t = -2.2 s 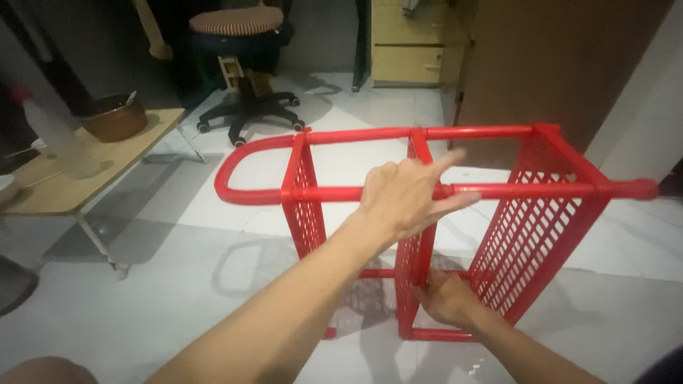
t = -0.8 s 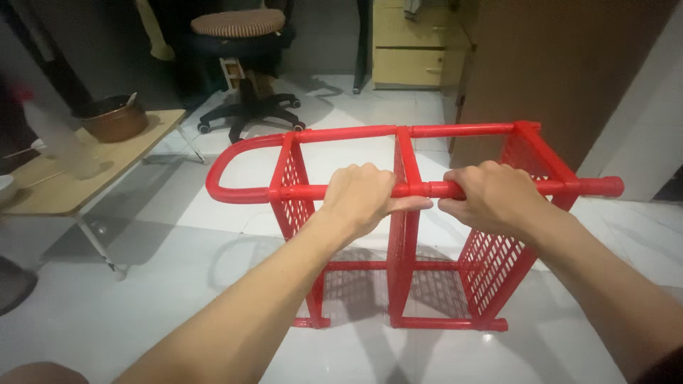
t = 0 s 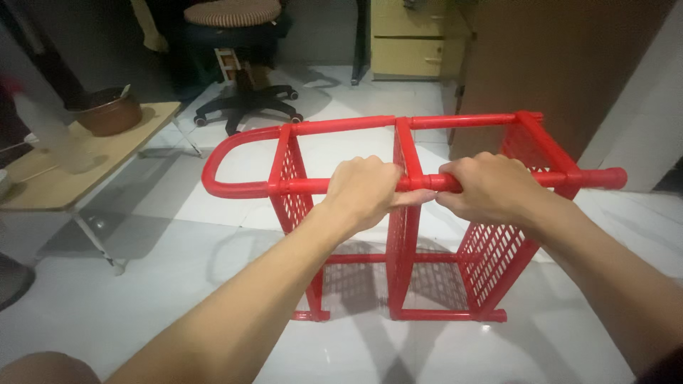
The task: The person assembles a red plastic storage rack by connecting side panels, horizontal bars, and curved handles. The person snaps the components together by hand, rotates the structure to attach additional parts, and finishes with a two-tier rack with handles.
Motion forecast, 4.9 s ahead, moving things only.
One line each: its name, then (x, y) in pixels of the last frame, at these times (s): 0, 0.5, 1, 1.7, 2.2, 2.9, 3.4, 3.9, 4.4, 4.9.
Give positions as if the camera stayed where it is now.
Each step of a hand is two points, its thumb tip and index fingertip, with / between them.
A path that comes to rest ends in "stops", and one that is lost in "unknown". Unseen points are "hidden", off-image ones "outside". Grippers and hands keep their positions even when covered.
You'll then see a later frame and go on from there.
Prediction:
red plastic storage rack: (403, 222) (400, 217) (393, 220) (397, 226) (396, 229) (394, 228) (395, 231) (397, 235) (400, 232) (400, 230)
left hand: (434, 202)/(380, 199) (368, 136)/(353, 113) (371, 135)/(369, 121) (379, 142)/(373, 126) (364, 148)/(353, 140) (360, 142)/(351, 142) (349, 149)/(338, 141) (359, 162)/(346, 137) (278, 169)/(273, 168) (280, 167)/(276, 163)
right hand: (444, 197)/(449, 188) (426, 165)/(436, 166) (396, 179)/(418, 162) (392, 167)/(394, 154) (390, 163)/(392, 154) (388, 164)/(388, 154) (389, 166)/(387, 156) (389, 166)/(391, 153) (392, 165)/(392, 160) (394, 163)/(393, 156)

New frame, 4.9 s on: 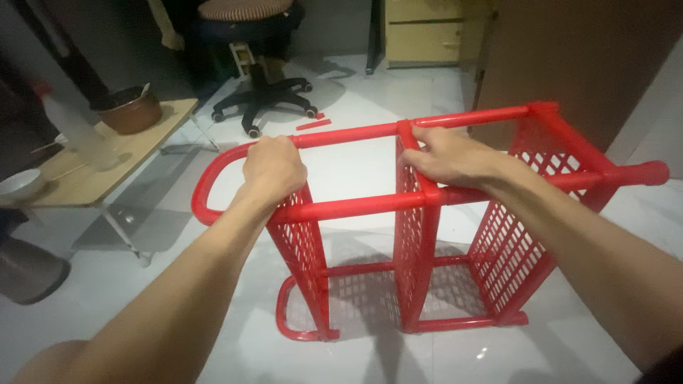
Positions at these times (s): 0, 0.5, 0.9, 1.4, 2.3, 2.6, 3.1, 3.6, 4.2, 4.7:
red plastic storage rack: (414, 226) (414, 226) (410, 228) (407, 228) (416, 149) (420, 159) (415, 170) (421, 167) (421, 152) (421, 158)
left hand: (291, 164)/(287, 160) (288, 153)/(279, 167) (277, 173)/(274, 183) (262, 180)/(253, 164) (285, 213)/(265, 194) (297, 193)/(277, 180) (315, 160)/(297, 153) (308, 52)/(322, 74) (327, 69)/(324, 78) (320, 92)/(318, 110)
right hand: (407, 157)/(406, 150) (409, 155)/(424, 141) (410, 145)/(423, 133) (403, 206)/(412, 191) (508, 112)/(514, 105) (517, 166)/(514, 158) (503, 200)/(501, 202) (520, 164)/(536, 159) (555, 85)/(547, 99) (554, 88)/(550, 95)

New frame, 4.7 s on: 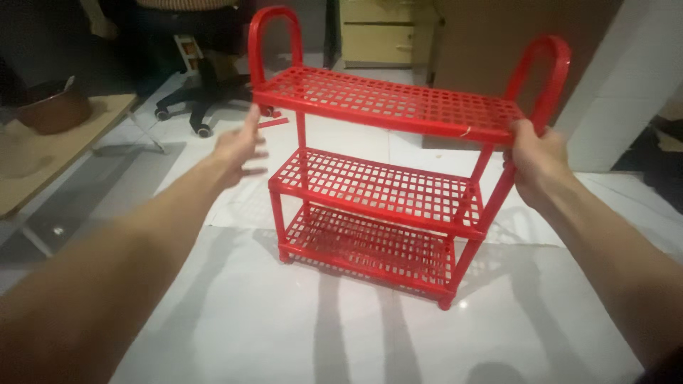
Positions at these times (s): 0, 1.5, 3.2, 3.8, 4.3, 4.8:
red plastic storage rack: (379, 190) (360, 182) hidden (390, 185) (419, 179) (431, 184)
red plastic rod: (273, 123) (273, 123) (269, 234) (387, 247) (465, 211) (497, 209)
left hand: (258, 113)/(257, 131) (242, 234)/(241, 231) (274, 249)/(265, 243) (411, 261)/(405, 252) (451, 207)/(438, 212) (420, 222)/(402, 228)
right hand: (516, 122)/(510, 127) (484, 109)/(503, 111) unknown

